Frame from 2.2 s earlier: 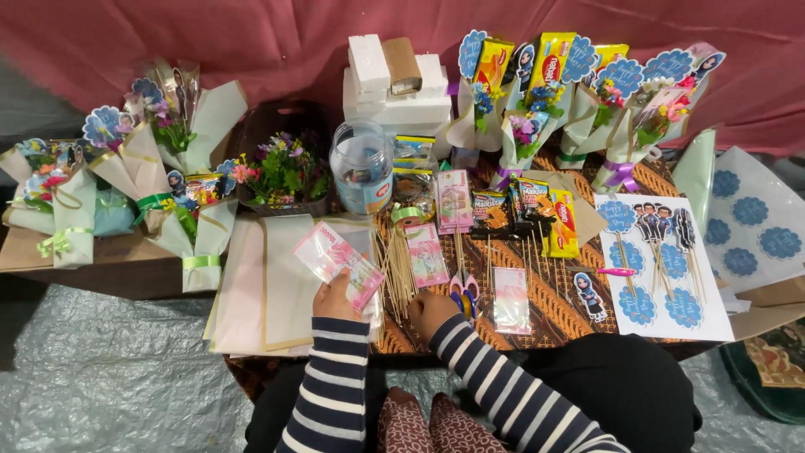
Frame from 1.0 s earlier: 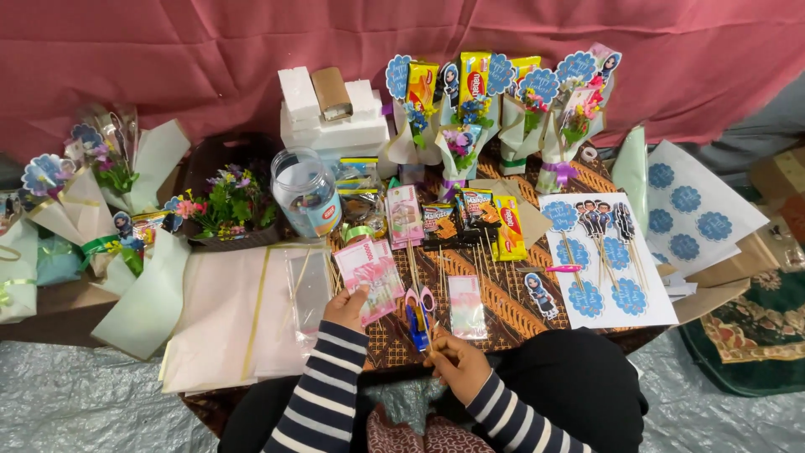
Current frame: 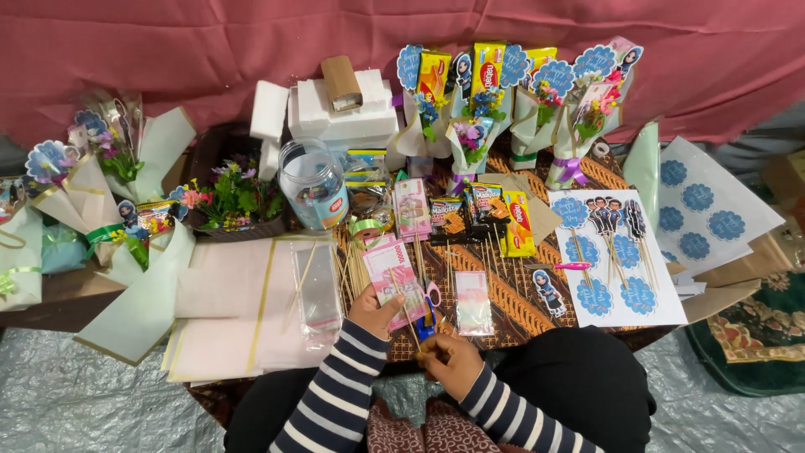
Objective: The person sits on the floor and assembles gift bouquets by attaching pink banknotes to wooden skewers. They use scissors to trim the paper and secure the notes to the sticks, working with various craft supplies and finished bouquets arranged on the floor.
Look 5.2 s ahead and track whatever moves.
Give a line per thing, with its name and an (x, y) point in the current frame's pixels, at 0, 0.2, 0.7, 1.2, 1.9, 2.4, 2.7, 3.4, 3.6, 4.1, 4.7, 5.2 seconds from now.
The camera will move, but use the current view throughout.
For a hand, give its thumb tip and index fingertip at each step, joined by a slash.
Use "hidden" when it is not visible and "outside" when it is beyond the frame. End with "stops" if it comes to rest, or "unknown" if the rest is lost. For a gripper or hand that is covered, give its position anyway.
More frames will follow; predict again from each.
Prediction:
pink banknote in clear sleeve: (396, 284) (396, 286) (395, 286) (400, 291) (399, 290) (399, 290) (399, 290) (397, 294) (356, 278) (411, 285) (426, 288) (424, 289)
wooden skewer: (410, 321) (410, 323) (409, 326) (413, 325) (413, 322) (412, 324) (412, 324) (409, 326) (379, 311) (440, 329) (453, 328) (455, 330)
left hand: (402, 301)/(398, 288) (402, 300)/(400, 289) (400, 299)/(399, 289) (405, 305)/(403, 293) (403, 304)/(400, 294) (404, 304)/(399, 295) (402, 305)/(399, 297) (399, 304)/(393, 304) (366, 290)/(358, 285) (418, 288)/(407, 286) (437, 288)/(417, 295) (432, 292)/(422, 293)
right hand: (420, 359)/(419, 358) (419, 360)/(419, 359) (419, 362)/(419, 361) (417, 332)/(419, 322) (423, 324)/(421, 324) (416, 331)/(413, 328) (417, 332)/(414, 329) (417, 332)/(415, 331) (466, 302)/(459, 304) (440, 336)/(439, 334) (439, 339)/(439, 343) (442, 345)/(447, 352)

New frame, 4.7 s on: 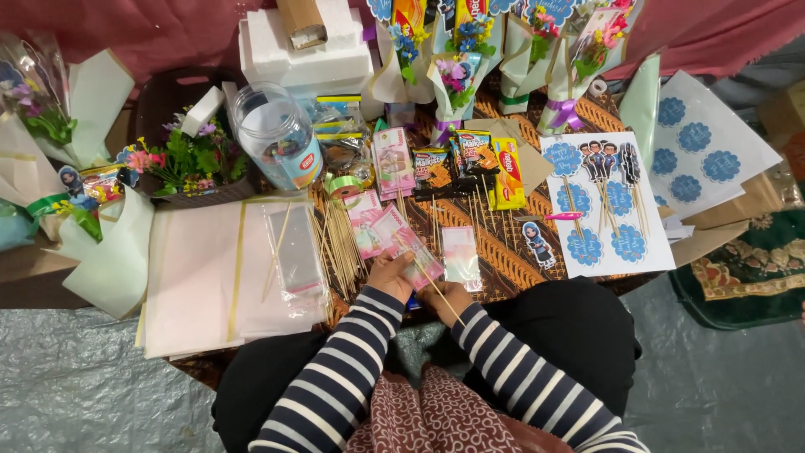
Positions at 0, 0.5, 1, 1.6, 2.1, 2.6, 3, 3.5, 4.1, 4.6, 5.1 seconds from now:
pink banknote in clear sleeve: (406, 247) (406, 247) (404, 245) (405, 245) (405, 244) (407, 245) (409, 245) (410, 245) (387, 236) (417, 299) (460, 323)
wooden skewer: (436, 288) (439, 287) (440, 285) (440, 284) (439, 282) (440, 284) (441, 284) (441, 283) (421, 287) (426, 326) hidden
left hand: (418, 246)/(397, 254) (414, 250)/(403, 251) (410, 249)/(401, 242) (412, 251)/(402, 243) (412, 252)/(402, 242) (414, 252)/(404, 242) (414, 254)/(403, 245) (415, 254)/(403, 244) (391, 245)/(391, 227) (417, 319)/(426, 300) (441, 329)/(454, 322)
right hand: (424, 296)/(424, 299) (427, 302)/(432, 308) (425, 317)/(430, 324) (425, 326)/(425, 328) (426, 329)/(426, 335) (423, 323)/(421, 325) (423, 324)/(422, 325) (422, 324)/(422, 327) (444, 335)/(443, 337) (488, 296)/(474, 287) (466, 299)/(454, 290)

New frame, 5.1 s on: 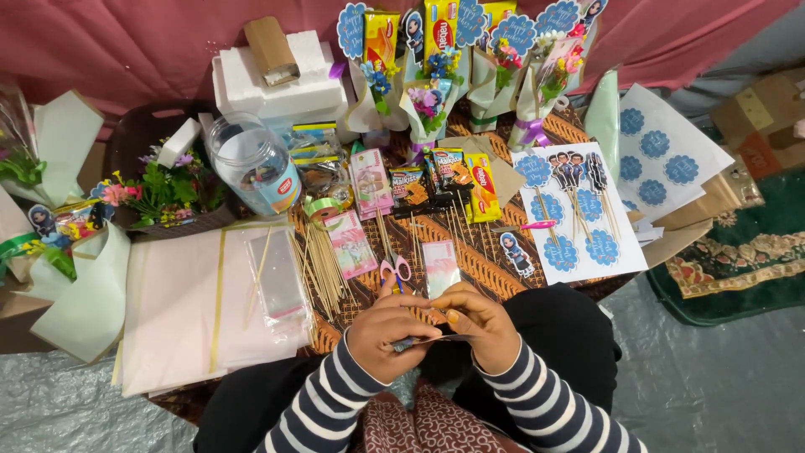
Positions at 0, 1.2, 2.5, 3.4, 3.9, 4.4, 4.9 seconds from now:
pink banknote in clear sleeve: (440, 340) (436, 343) (422, 309) (441, 284) (423, 270) stops
wooden skewer: hidden hidden (424, 354) (430, 332) (419, 317) (417, 323) (416, 325)
left hand: (422, 346)/(433, 339) (434, 351)/(440, 342) (428, 328)/(412, 304) (433, 333)/(427, 318) (419, 320)/(417, 308) stops
right hand: (446, 315)/(434, 306) (440, 316)/(435, 308) (432, 307)/(466, 224) (454, 270)/(490, 195) (458, 300)/(456, 295) (433, 298)/(429, 290) (427, 294)/(430, 289)

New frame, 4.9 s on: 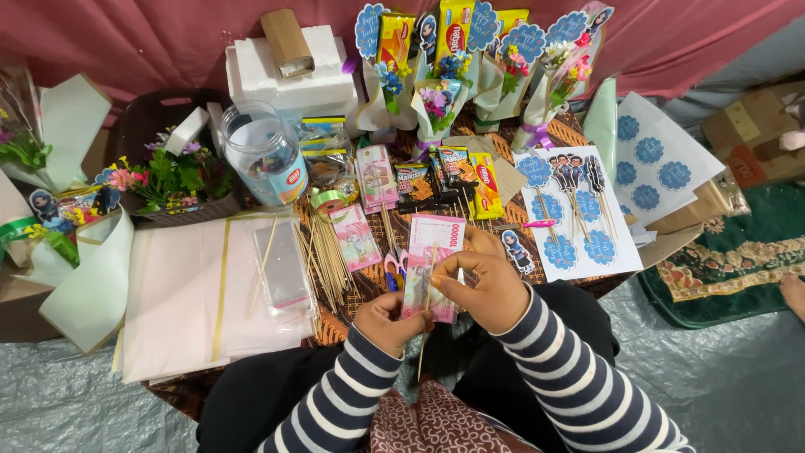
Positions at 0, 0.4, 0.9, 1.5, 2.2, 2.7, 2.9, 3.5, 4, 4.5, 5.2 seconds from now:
right hand: (438, 286)/(440, 282) (436, 288)/(438, 282) (434, 291)/(437, 282) (435, 292)/(437, 283) (430, 290)/(433, 285) (431, 295)/(432, 286) (431, 293)/(431, 284) (430, 291)/(430, 280) (431, 289)/(434, 284) (431, 287)/(438, 281) (436, 280)/(459, 241)

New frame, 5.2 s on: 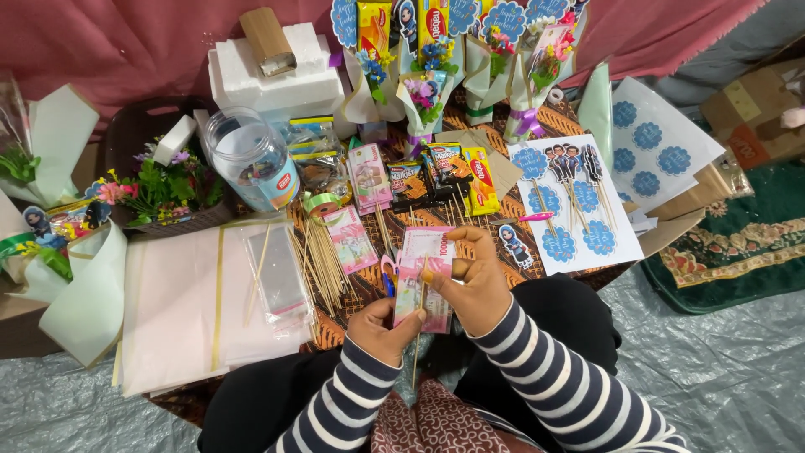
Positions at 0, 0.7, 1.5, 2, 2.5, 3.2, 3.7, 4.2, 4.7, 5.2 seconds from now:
pink banknote in clear sleeve: (425, 279) (429, 283) (458, 287) (461, 294) (462, 304) (458, 293) (462, 289) (465, 287) (461, 273) (461, 261)
wooden skewer: (418, 327) (423, 329) (459, 322) (468, 327) (467, 350) (471, 336) (474, 334) (476, 334) (471, 318) (471, 308)
left hand: (421, 318)/(418, 314) (422, 319)/(419, 309) (458, 295)/(450, 305) (456, 291)/(452, 299) (457, 299)/(456, 301) (467, 288)/(456, 298) (475, 297)/(460, 289) (473, 303)/(458, 296) stops
right hand: (430, 281)/(451, 239) (432, 279)/(432, 268) (467, 283)/(458, 276) (467, 295)/(466, 286) (467, 296)/(462, 292) (462, 304)/(468, 306) (467, 304)/(471, 306) (469, 308)/(473, 307) (469, 311)/(468, 301) (475, 314)/(471, 303)

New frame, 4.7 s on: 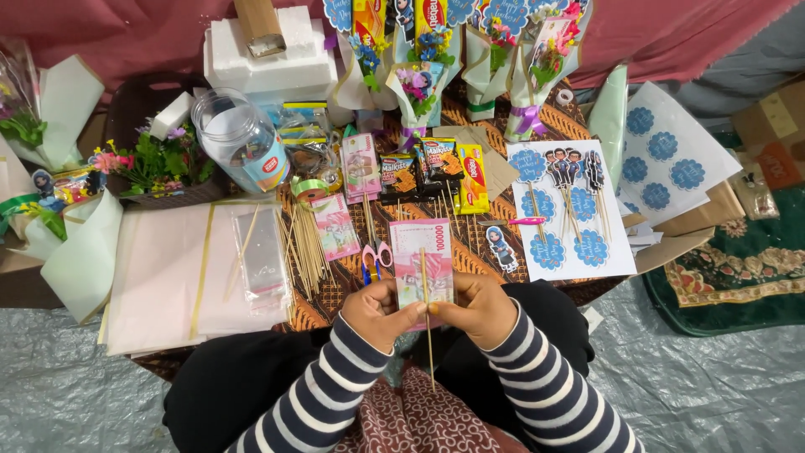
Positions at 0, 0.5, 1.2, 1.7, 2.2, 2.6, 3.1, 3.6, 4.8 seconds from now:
pink banknote in clear sleeve: (423, 273) (425, 261) (428, 291) (426, 312) (421, 314) (358, 270) (377, 251) (349, 260) (361, 164)
wooden skewer: (428, 320) (430, 310) (431, 331) (436, 349) (431, 353) (390, 305) (404, 303) (375, 305) (370, 215)
left hand: (429, 308)/(418, 295) (431, 311)/(420, 296) (425, 311)/(419, 290) (423, 305)/(415, 303) (417, 308)/(416, 304) (355, 259)/(350, 267) (346, 258)/(343, 233) (359, 279)/(347, 256) (301, 251)/(304, 239)
right hand: (427, 312)/(428, 302) (435, 316)/(433, 305) (436, 317)/(429, 303) (427, 304)/(432, 303) (428, 306)/(417, 290) (419, 347)/(419, 317) (421, 335)/(414, 332) (394, 341)/(392, 339) (402, 243)/(407, 233)

